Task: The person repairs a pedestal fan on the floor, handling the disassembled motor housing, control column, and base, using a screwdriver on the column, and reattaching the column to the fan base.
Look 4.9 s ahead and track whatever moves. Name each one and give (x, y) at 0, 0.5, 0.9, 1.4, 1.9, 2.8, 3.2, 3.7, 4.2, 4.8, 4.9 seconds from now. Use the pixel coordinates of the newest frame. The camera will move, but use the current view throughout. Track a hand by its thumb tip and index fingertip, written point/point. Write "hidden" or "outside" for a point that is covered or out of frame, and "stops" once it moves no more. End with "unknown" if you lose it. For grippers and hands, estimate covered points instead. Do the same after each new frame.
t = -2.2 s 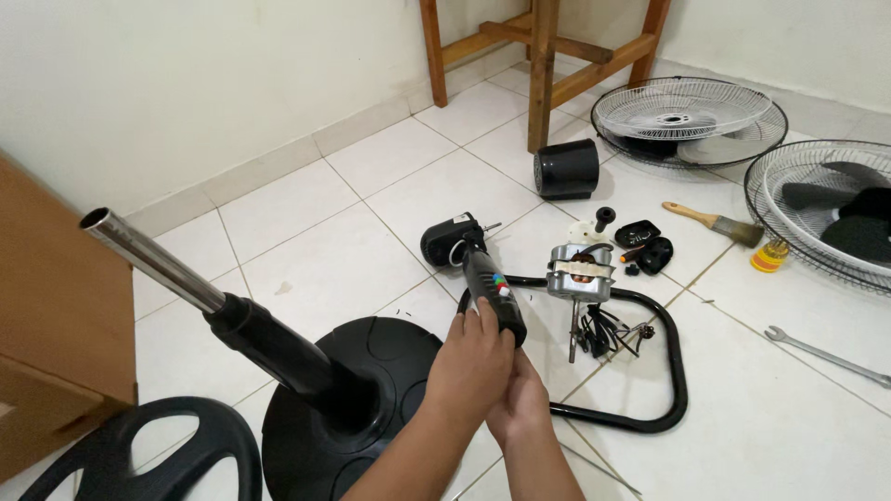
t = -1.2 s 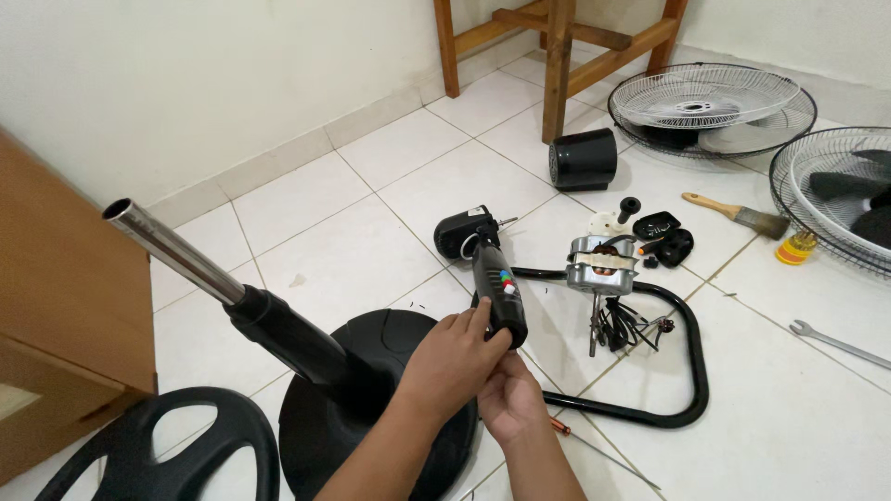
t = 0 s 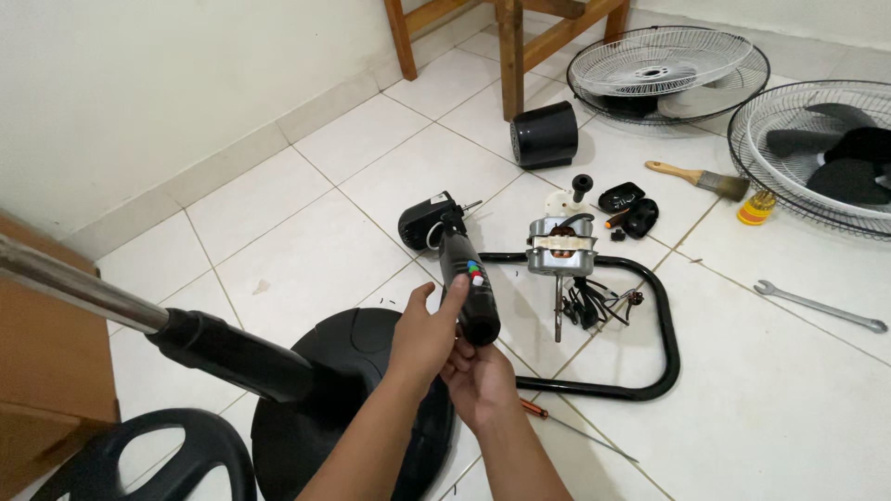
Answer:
left hand: (463, 283)/(435, 287) (466, 307)/(439, 287) (453, 311)/(425, 290) (451, 317)/(434, 293) (459, 333)/(441, 286) (449, 358)/(453, 332) (464, 353)/(462, 338) (465, 345)/(461, 327) (456, 338)/(474, 289) (451, 338)/(462, 290) (453, 337)/(464, 289)
right hand: (470, 318)/(462, 326) (468, 335)/(455, 329) (459, 335)/(441, 331) (458, 327)/(433, 321) (461, 332)/(436, 322) (458, 308)/(439, 313) (463, 314)/(446, 316) (456, 310)/(435, 304) (463, 316)/(456, 305) (456, 325)/(459, 308) (457, 325)/(458, 308)

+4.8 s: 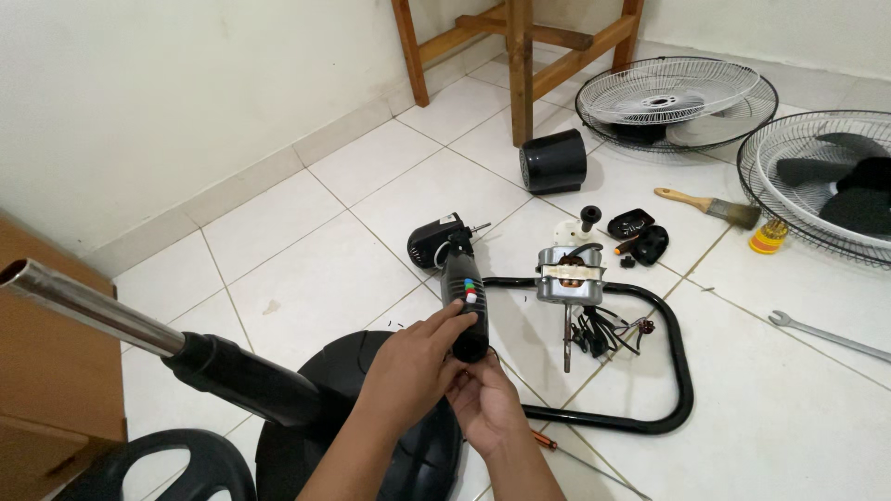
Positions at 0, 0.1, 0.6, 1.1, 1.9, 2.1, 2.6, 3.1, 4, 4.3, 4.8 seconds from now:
black fan control column with coloured buttons and motor head: (461, 277) (462, 277) (458, 278) (458, 280) (456, 286) (455, 287) (456, 288) (454, 292) (461, 286) (460, 274) (432, 277)
left hand: (459, 365)/(471, 316) (461, 365)/(473, 315) (461, 358)/(464, 319) (454, 352)/(454, 312) (455, 363)/(450, 312) (445, 368)/(445, 315) (451, 379)/(454, 357) (458, 433)/(443, 382) (456, 375)/(450, 364) (465, 346)/(462, 333) (458, 343)/(447, 335)
right hand: (464, 351)/(467, 333) (466, 351)/(467, 334) (462, 350)/(463, 336) (455, 355)/(455, 336) (452, 367)/(449, 350) (452, 363)/(447, 353) (453, 371)/(444, 355) (446, 373)/(434, 369) (474, 351)/(456, 344) (478, 332)/(465, 325) (481, 337)/(470, 335)

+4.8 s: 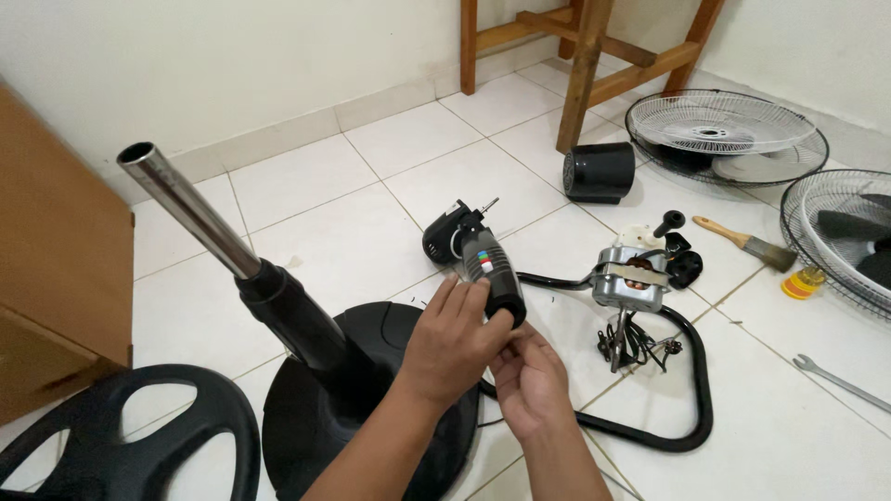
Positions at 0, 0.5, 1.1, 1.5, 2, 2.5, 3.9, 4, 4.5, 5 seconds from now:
black fan control column with coloured buttons and motor head: (484, 257) (495, 272) (495, 290) (511, 297) (513, 296) (511, 295) (500, 297) stops
left hand: (507, 325)/(498, 316) (524, 353)/(529, 338) (518, 384)/(523, 373) (541, 392)/(551, 380) (525, 378)/(542, 363) (523, 385)/(536, 370) (517, 386)/(523, 369) (517, 385)/(519, 370) (525, 390)/(518, 370) (526, 392)/(520, 367)
right hand: (517, 326)/(507, 323) (544, 353)/(532, 344) (546, 385)/(533, 370) (564, 392)/(542, 375) (557, 386)/(533, 362) (537, 386)/(518, 373) (550, 380)/(526, 359) (551, 376)/(525, 358) (559, 378)/(532, 366) (560, 375)/(531, 367)

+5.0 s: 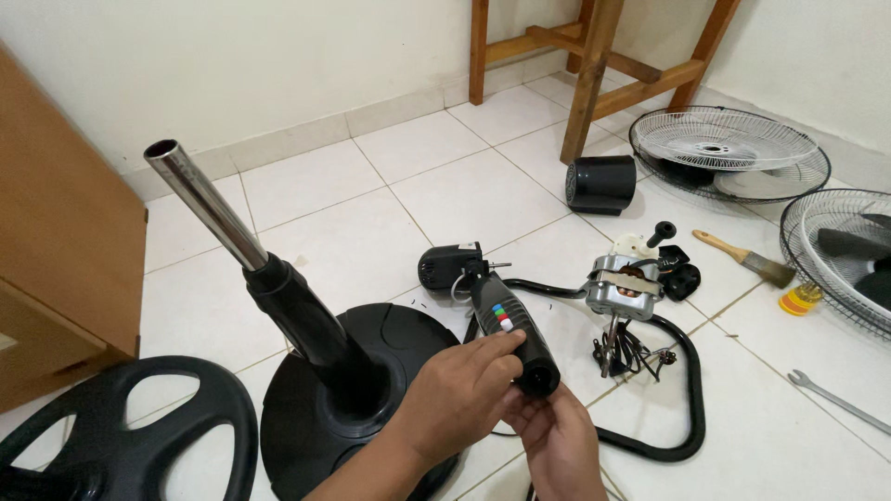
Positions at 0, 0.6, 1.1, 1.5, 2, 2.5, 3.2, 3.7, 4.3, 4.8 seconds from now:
left hand: (517, 393)/(511, 367) (515, 393)/(514, 368) (511, 372)/(508, 346) (500, 357)/(516, 331) (503, 373)/(503, 349) (505, 377)/(514, 361) (500, 381)/(509, 364) (493, 384)/(505, 363) (502, 388)/(508, 369) (501, 384)/(507, 367)
right hand: (553, 380)/(525, 371) (554, 381)/(527, 379) (551, 366)/(524, 369) (540, 350)/(524, 352) (543, 362)/(516, 363) (538, 364)/(515, 362) (536, 373)/(516, 368) (528, 371)/(506, 374) (537, 373)/(509, 369) (543, 369)/(511, 364)

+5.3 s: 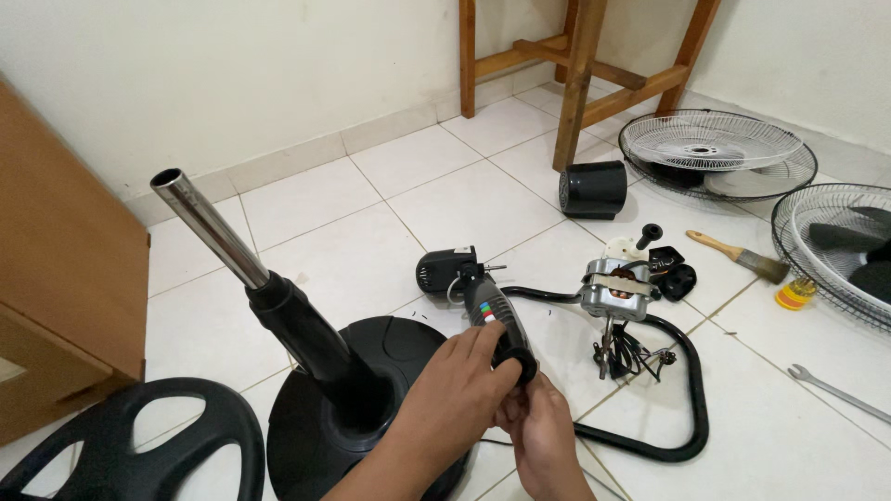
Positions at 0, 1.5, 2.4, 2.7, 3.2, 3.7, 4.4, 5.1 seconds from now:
black fan control column with coloured buttons and motor head: (486, 303) (483, 303) (440, 315) (431, 168) outside outside outside outside
left hand: (500, 394)/(507, 375) (499, 387)/(499, 350) (429, 421)/(415, 409) (343, 373)/(326, 351) (216, 197)/(226, 168) (248, 214)/(259, 192) (267, 207)/(278, 189) (294, 220)/(262, 183)
right hand: (531, 364)/(502, 370) (550, 374)/(517, 379) (412, 323)/(408, 328) (400, 204)/(414, 185) outside outside outside (95, 12)/outside

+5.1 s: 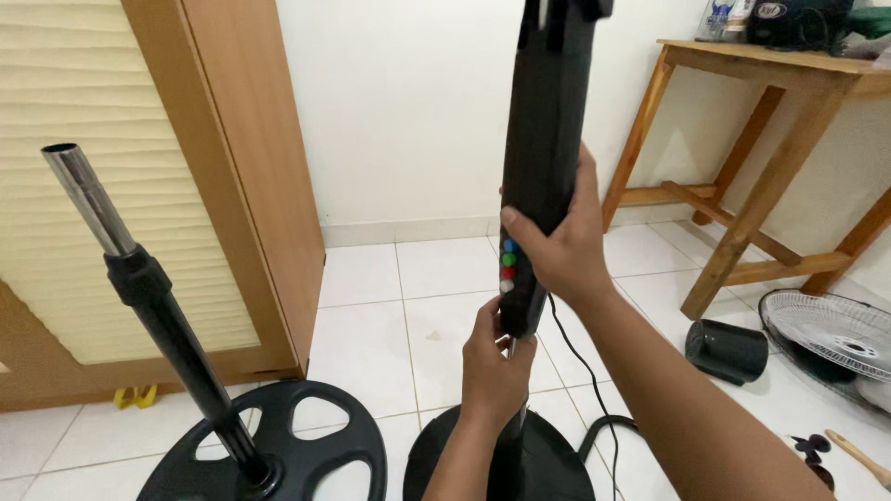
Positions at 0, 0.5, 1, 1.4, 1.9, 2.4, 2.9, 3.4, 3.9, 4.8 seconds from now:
black fan control column with coloured buttons and motor head: (544, 128) (542, 141) (530, 137) (517, 134) (517, 139) (520, 139) (519, 142) (523, 145) (526, 141) (532, 165)
left hand: (531, 333)/(509, 296) (544, 300)/(509, 258) (540, 302)/(512, 262) (532, 294)/(508, 259) (539, 288)/(516, 262) (542, 288)/(521, 265) stops
right hand: (508, 211)/(554, 135) (504, 232)/(548, 157) (540, 263)/(527, 240) (571, 324)/(578, 317) (536, 312)/(529, 292) (539, 295)/(525, 307) (538, 299)/(523, 304) (542, 296)/(523, 304) (539, 297)/(529, 307) (543, 290)/(533, 302)

